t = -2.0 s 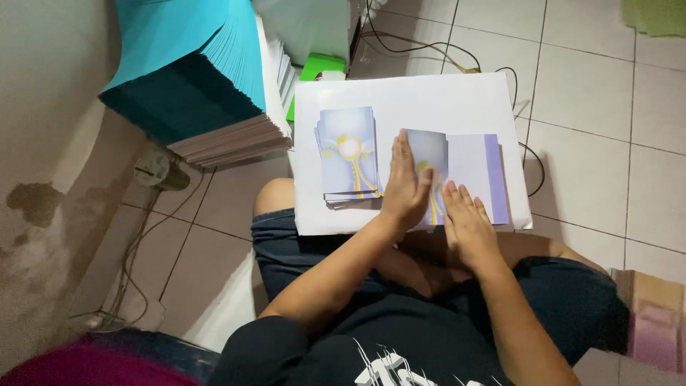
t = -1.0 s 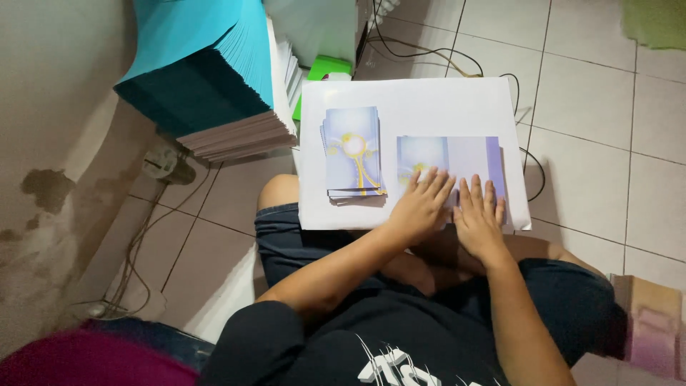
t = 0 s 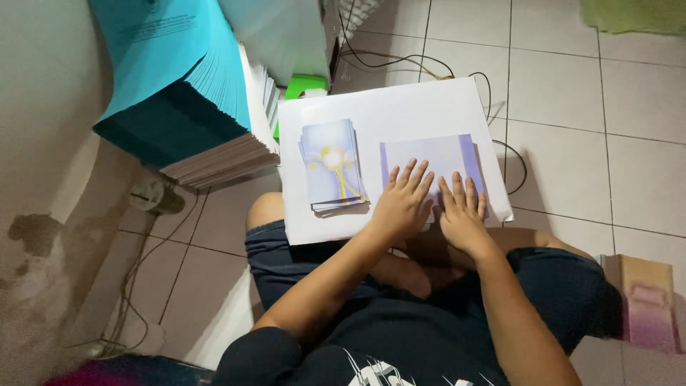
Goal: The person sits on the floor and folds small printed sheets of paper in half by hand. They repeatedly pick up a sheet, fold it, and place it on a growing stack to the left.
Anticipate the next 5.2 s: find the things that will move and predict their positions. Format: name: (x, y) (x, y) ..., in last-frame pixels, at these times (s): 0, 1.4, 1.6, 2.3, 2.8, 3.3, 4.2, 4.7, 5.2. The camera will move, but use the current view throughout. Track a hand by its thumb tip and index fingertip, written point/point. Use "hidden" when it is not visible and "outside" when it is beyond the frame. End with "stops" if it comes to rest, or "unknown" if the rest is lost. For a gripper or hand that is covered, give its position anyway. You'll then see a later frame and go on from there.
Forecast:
lavender printed paper sheet: (428, 177) (397, 179) (397, 180) (400, 181) (397, 181) (337, 151) (326, 164) stops
lavender printed paper sheet: hidden (400, 163) (400, 163) (400, 163) (400, 163) (400, 163) (400, 163) (402, 179) (389, 182)
left hand: (430, 203)/(433, 175) (413, 186)/(408, 160) (412, 186)/(408, 160) (410, 188)/(405, 160) (439, 228)/(436, 188) (357, 183)/(372, 166) (431, 198)/(424, 171) (429, 200)/(423, 170) (429, 205)/(424, 178)
right hand: (442, 212)/(441, 180) (432, 208)/(421, 182) (419, 175)/(414, 148) (415, 167)/(414, 142) (454, 185)/(462, 162) (455, 187)/(463, 163) (456, 187)/(468, 163) (464, 188)/(483, 165) (487, 182)/(447, 169)

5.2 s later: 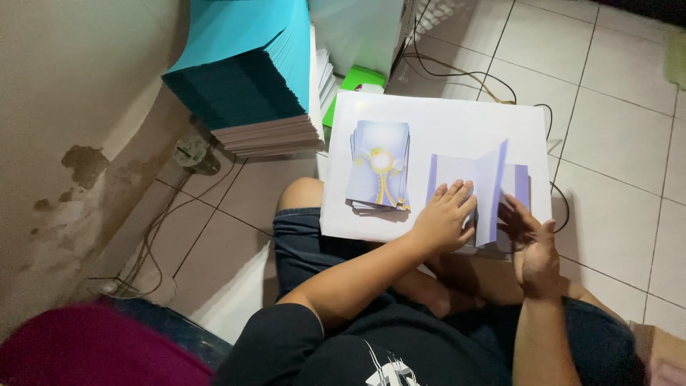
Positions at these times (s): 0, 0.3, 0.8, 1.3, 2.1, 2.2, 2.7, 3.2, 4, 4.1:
lavender printed paper sheet: (476, 202) (462, 200) (444, 199) (447, 200) (450, 198) (452, 198) (451, 199) (435, 210) (385, 168) (385, 168)
left hand: (472, 227)/(475, 199) (447, 191)/(456, 173) (459, 205)/(460, 179) (455, 206)/(455, 175) (455, 207)/(453, 176) (455, 206)/(454, 176) (454, 206)/(453, 176) (449, 249)/(465, 232) (455, 214)/(456, 184) (472, 222)/(477, 196)
right hand: (554, 222)/(506, 197) (471, 229)/(467, 205) (475, 236)/(467, 207) (464, 212)/(472, 186) (462, 210)/(473, 183) (463, 197)/(474, 171) (473, 215)/(484, 192) (490, 216)/(507, 191) stops

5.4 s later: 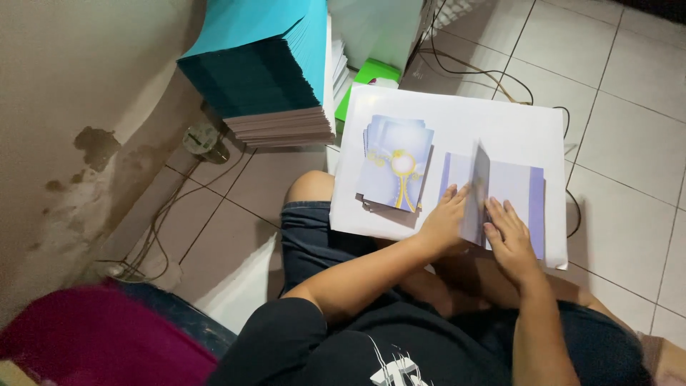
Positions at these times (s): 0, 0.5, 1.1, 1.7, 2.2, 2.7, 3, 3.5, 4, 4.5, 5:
lavender printed paper sheet: (477, 198) (463, 197) (461, 197) (462, 196) (465, 200) (461, 209) (411, 146) (389, 152) stops
lavender printed paper sheet: (510, 192) (510, 192) (510, 192) (510, 192) (510, 192) (510, 192) (510, 192) (510, 192) (519, 199) (481, 193) (470, 192)
left hand: (475, 225)/(484, 199) (475, 206)/(476, 179) (472, 210)/(470, 179) (470, 212)/(470, 180) (486, 268)/(496, 219) (460, 244)/(485, 223) (413, 182)/(434, 162) (462, 205)/(468, 186) (487, 230)/(489, 194) (471, 231)/(484, 204) (476, 207)/(475, 178)
right hand: (487, 224)/(486, 201) (479, 232)/(484, 203) (478, 209)/(486, 182) (477, 185)/(485, 158) (506, 217)/(523, 194) (506, 214)/(523, 192) (506, 217)/(524, 193) (505, 215)/(523, 192) (526, 223)/(549, 215) (483, 224)/(481, 198) (480, 234)/(483, 205)

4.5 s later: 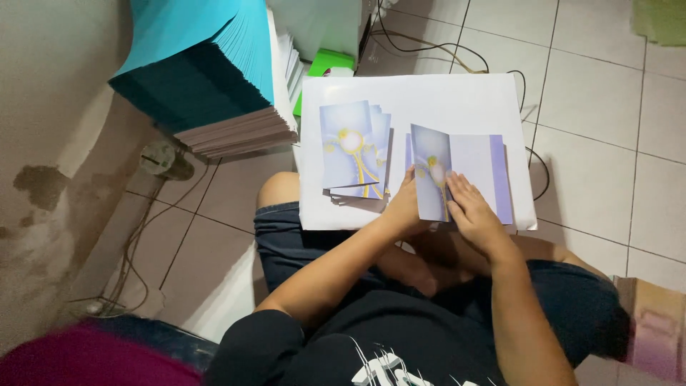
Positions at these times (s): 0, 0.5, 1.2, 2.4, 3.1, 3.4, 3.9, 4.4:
lavender printed paper sheet: (433, 174) (426, 174) (425, 174) (426, 177) (354, 146) stops
lavender printed paper sheet: (472, 167) (472, 167) (472, 167) (472, 167) (472, 167) (472, 167) (472, 167) (458, 175)
left hand: (441, 209)/(450, 181) (441, 186)/(437, 157) (438, 190)/(434, 160) (422, 212)/(452, 189) (421, 192)/(433, 166) (461, 204)/(458, 171) stops
right hand: (450, 202)/(445, 176) (451, 211)/(450, 182) (449, 207)/(451, 179) (479, 195)/(478, 170) (473, 194)/(478, 167) (472, 193)/(479, 168) (494, 194)/(502, 181) (506, 189)/(516, 177)

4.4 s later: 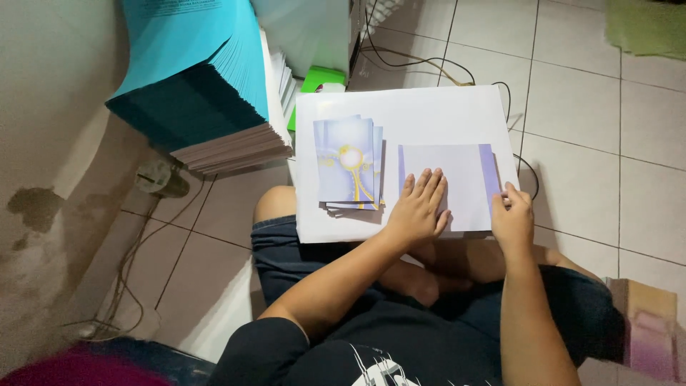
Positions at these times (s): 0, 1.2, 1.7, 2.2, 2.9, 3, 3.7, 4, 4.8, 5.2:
lavender printed paper sheet: (448, 187) (444, 187) (444, 189) (422, 188) (420, 187) (420, 186) (418, 187) (419, 192) (347, 157) (346, 160)
left hand: (449, 212)/(444, 179) (456, 193)/(446, 182) (444, 191)/(446, 183) (415, 181)/(402, 145) (435, 201)/(426, 171) (435, 203)/(427, 171) (433, 201)/(425, 172) (449, 256)/(448, 204) (361, 194)/(374, 173) (441, 207)/(443, 181)
right hand: (496, 197)/(504, 185) (465, 202)/(456, 186) (506, 195)/(504, 168) (440, 213)/(440, 185) (434, 187)/(436, 159) (441, 206)/(441, 178) (453, 198)/(465, 173) (467, 200)/(480, 176) stops

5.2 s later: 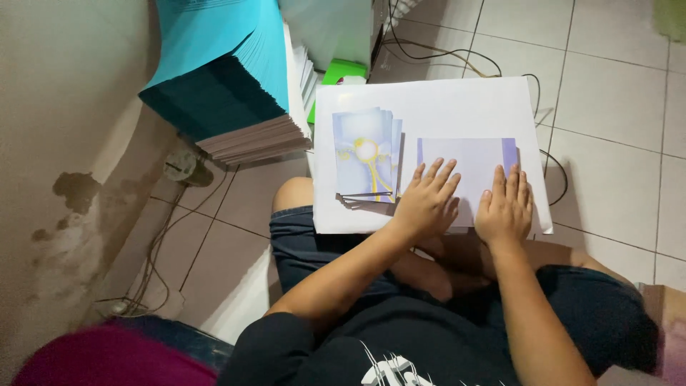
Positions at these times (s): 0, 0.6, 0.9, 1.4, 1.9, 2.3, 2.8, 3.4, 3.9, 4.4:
lavender printed paper sheet: (466, 181) (466, 181) (466, 182) (463, 179) (462, 177) (450, 176) (435, 179) (435, 179) (439, 184) (433, 188)
left hand: (457, 201)/(460, 175) (467, 207)/(463, 173) (465, 208)/(463, 177) (473, 192)/(462, 182) (467, 175)/(470, 177) (438, 189)/(458, 177) (444, 194)/(444, 163) (444, 195)/(442, 163) (446, 195)/(445, 167) (443, 242)/(462, 204)
right hand: (487, 193)/(500, 168) (505, 196)/(521, 185) (518, 193)/(523, 183) (520, 182)/(518, 172) (495, 196)/(486, 171) (464, 206)/(463, 180) (451, 215)/(455, 186) (454, 211)/(457, 180) (457, 169)/(464, 145) (491, 186)/(499, 162)

